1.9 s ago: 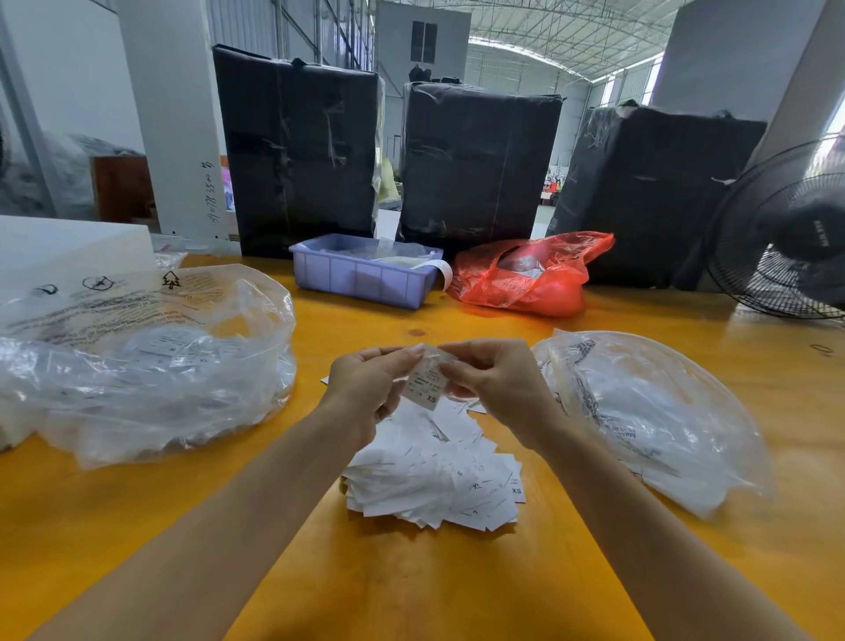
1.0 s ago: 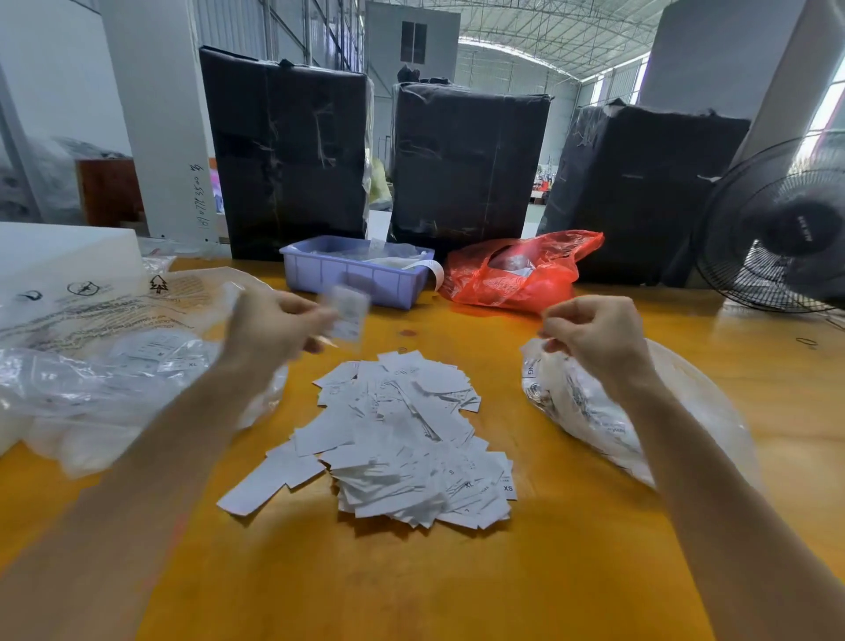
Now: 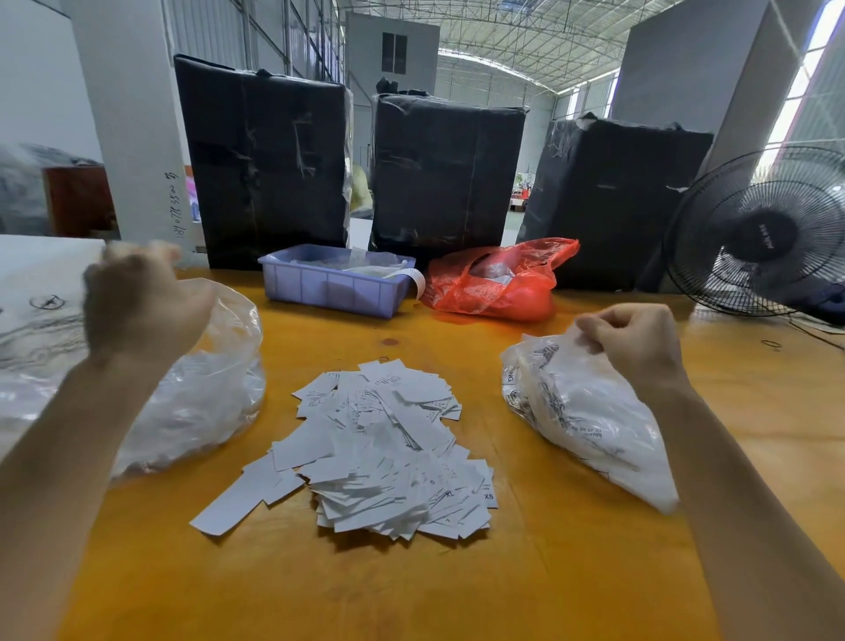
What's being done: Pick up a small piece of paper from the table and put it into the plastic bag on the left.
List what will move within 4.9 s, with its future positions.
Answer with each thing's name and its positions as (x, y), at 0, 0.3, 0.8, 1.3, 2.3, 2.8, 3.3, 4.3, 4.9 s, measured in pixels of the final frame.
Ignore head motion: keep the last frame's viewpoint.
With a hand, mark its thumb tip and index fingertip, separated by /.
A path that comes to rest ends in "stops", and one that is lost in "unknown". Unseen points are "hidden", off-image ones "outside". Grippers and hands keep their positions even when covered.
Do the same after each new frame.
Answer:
white paper label: hidden hidden hidden hidden hidden hidden (431, 384) (435, 333) (433, 340)
small clear plastic sleeve: (576, 346) (394, 378) (424, 372) (420, 401) (372, 354) (373, 362) (375, 356) (400, 366) (398, 364)
left hand: (224, 280)/(188, 257) (410, 307)/(415, 345) (405, 389)/(401, 389) (456, 384)/(432, 371) (384, 361)/(370, 357) (388, 373)/(385, 362) (392, 359)/(379, 360) (415, 371)/(409, 372) (404, 355)/(410, 364)
right hand: (576, 316)/(578, 331) (407, 368)/(413, 378) (442, 346)/(453, 367) (404, 385)/(431, 393) (421, 381)/(435, 392) (398, 426)/(436, 437) (428, 380)/(426, 384) (416, 348)/(427, 342) (410, 353)/(421, 348)

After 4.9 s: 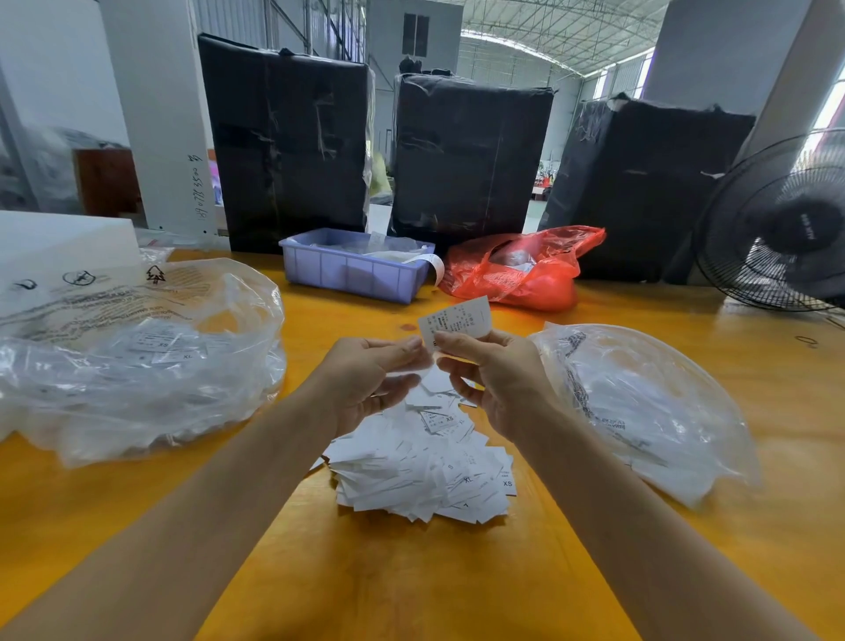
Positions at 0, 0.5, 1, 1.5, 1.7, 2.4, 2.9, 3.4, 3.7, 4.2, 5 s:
white paper label: (456, 324) (450, 338) (436, 350) (412, 383) (429, 376) (276, 287) hidden hidden hidden hidden hidden
small clear plastic sleeve: (419, 348) (420, 350) (426, 358) (412, 380) (431, 372) (276, 287) hidden hidden hidden hidden hidden
small clear plastic sleeve: hidden hidden hidden hidden hidden hidden hidden hidden (539, 325) (423, 360) (386, 343)
left hand: (425, 339)/(431, 348) (421, 330)/(425, 346) (426, 337)/(428, 355) (421, 337)/(425, 362) (431, 355)/(424, 377) (273, 282)/(263, 285) (161, 322)/(122, 316) (260, 289)/(226, 259) (459, 314)/(436, 313) (446, 381)/(433, 367) (391, 351)/(381, 347)
right hand: (432, 336)/(442, 331) (424, 351)/(433, 355) (446, 338)/(448, 324) (425, 364)/(426, 357) (449, 353)/(446, 351) (551, 302)/(552, 302) (598, 392)/(610, 395) (621, 378)/(624, 378) (519, 328)/(524, 329) (427, 354)/(429, 359) (423, 411)/(422, 419)

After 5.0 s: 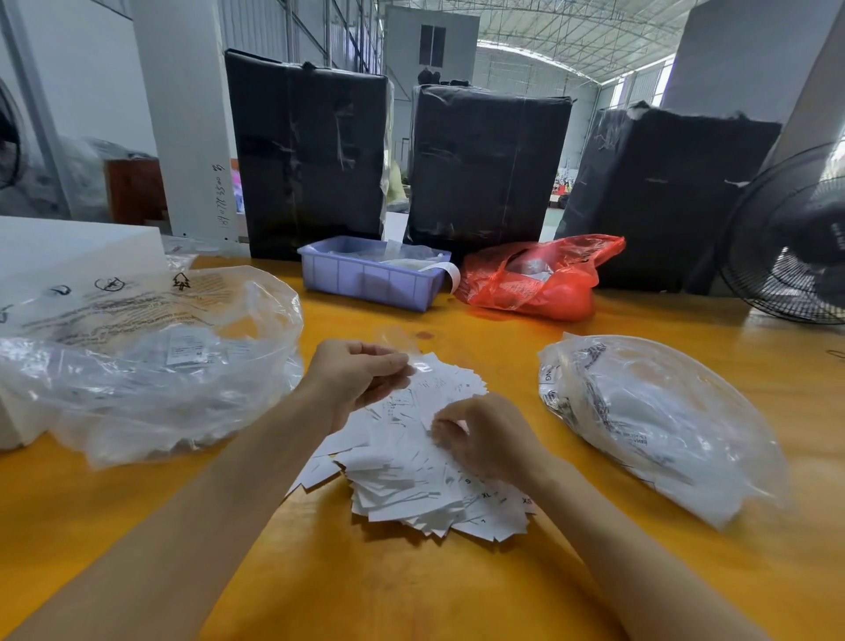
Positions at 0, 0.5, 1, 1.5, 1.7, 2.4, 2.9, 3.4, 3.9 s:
white paper label: hidden hidden (492, 373) (488, 350) (492, 350) (499, 342) (524, 335) (500, 347) (501, 357)
small clear plastic sleeve: (404, 352) (405, 339) (416, 357) (423, 362) (432, 354) (448, 365) (449, 361) (457, 367) (457, 374)
left hand: (408, 360)/(399, 356) (413, 350)/(411, 354) (421, 367)/(417, 362) (447, 372)/(443, 362) (449, 351)/(454, 365) (460, 361)/(455, 357) (460, 361)/(453, 356) (470, 367)/(467, 364) (473, 378)/(462, 377)
right hand: (440, 420)/(438, 429) (440, 426)/(467, 427) (483, 378)/(482, 341) (483, 356)/(474, 343) (481, 350)/(479, 347) (480, 350)/(486, 341) (498, 351)/(510, 343) (482, 334)/(484, 337) (480, 341)/(486, 354)

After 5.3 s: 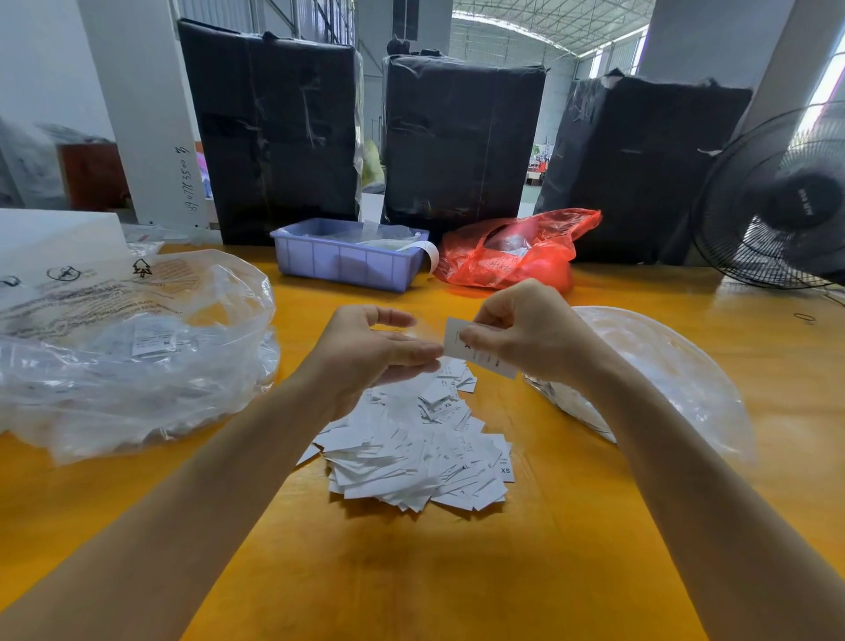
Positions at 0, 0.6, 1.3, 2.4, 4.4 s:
white paper label: (478, 348) (479, 334) (464, 376) (412, 357) hidden
small clear plastic sleeve: (426, 337) (425, 336) (428, 348) (414, 354) hidden
left hand: (443, 350)/(419, 321) (446, 349)/(418, 318) (448, 358)/(432, 332) (408, 301)/(412, 337) unknown
right hand: (458, 327)/(470, 342) (455, 315)/(469, 332) (446, 371)/(429, 352) (440, 335)/(434, 324) unknown

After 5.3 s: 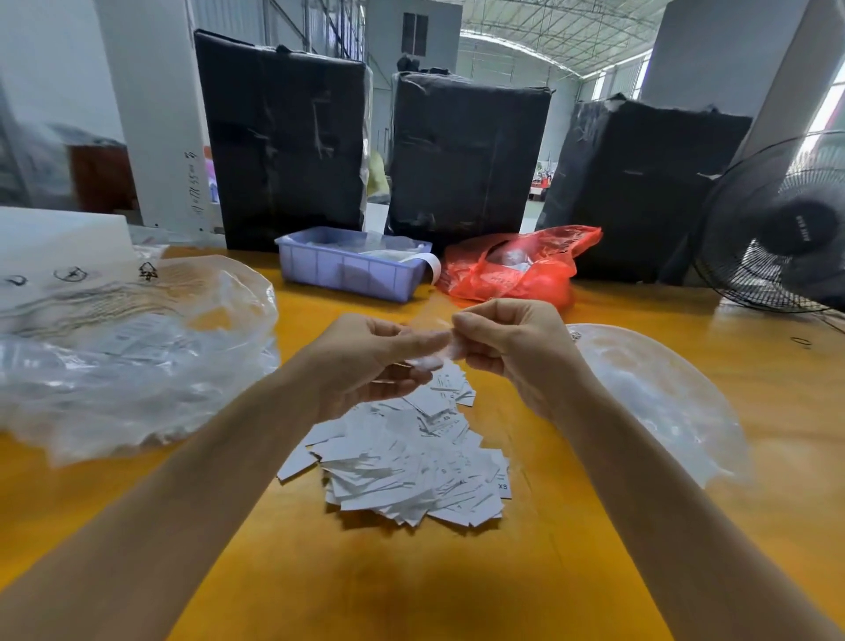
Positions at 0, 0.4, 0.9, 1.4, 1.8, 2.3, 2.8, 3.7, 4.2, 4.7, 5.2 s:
white paper label: hidden hidden hidden (424, 422) (453, 368) (458, 339) (465, 315) (465, 315) (454, 335) (451, 352) (457, 360)
small clear plastic sleeve: (438, 344) (401, 339) (381, 314) (377, 329) (389, 336) (417, 353) (426, 349) (421, 348) (417, 349) (411, 353) (418, 365)
left hand: (450, 348)/(442, 357) (392, 307)/(406, 315) (397, 318)/(382, 314) (376, 317)/(378, 322) (388, 325)/(389, 330) (427, 352)/(417, 346) (438, 351)/(431, 348) (428, 345)/(430, 343) (430, 351)/(431, 349) (415, 320)/(419, 344) (428, 333)/(432, 360)
right hand: (451, 318)/(449, 325) (411, 373)/(418, 358) (410, 371)/(422, 360) (448, 407)/(446, 422) (453, 374)/(452, 371) (457, 347)/(458, 343) (461, 314)/(467, 315) (463, 313)/(468, 314) (448, 338)/(449, 331) (435, 363)/(444, 334) (441, 372)/(446, 345)

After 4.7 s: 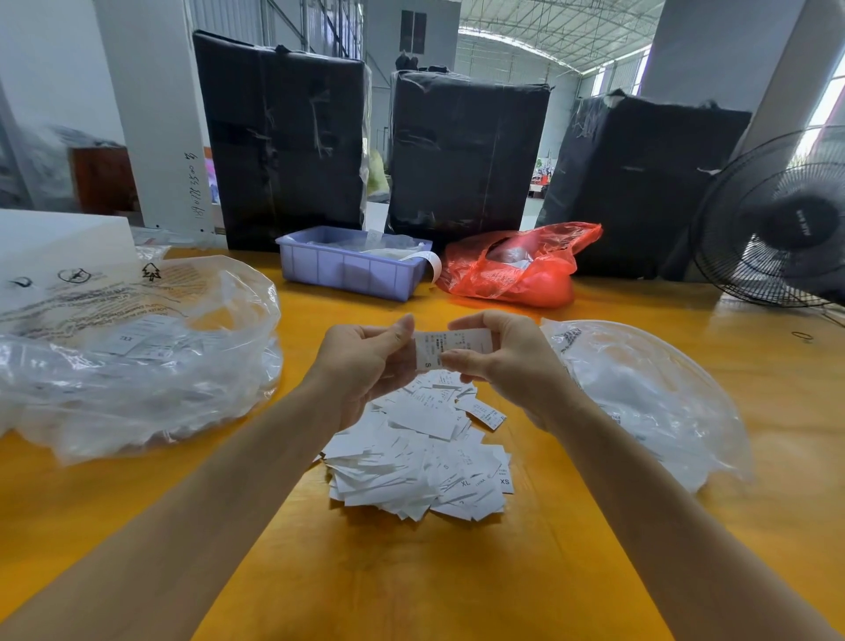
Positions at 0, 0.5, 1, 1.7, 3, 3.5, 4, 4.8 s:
white paper label: (453, 349) (458, 357) (465, 357) (480, 344) (468, 345) (469, 349) (486, 323) (468, 345)
small clear plastic sleeve: (413, 350) (420, 362) (428, 366) (437, 360) (429, 347) stops
left hand: (417, 318)/(421, 341) (429, 330)/(433, 357) (433, 356)/(441, 360) (440, 363)/(435, 354) (435, 351)/(431, 340) (436, 342)/(436, 341) (438, 335)/(443, 336) (435, 330)/(436, 338)
right hand: (437, 360)/(445, 331) (443, 368)/(448, 342) (453, 361)/(453, 340) (466, 352)/(471, 329) (455, 357)/(470, 343) (457, 359)/(466, 344) (469, 329)/(477, 323) (460, 353)/(468, 345)

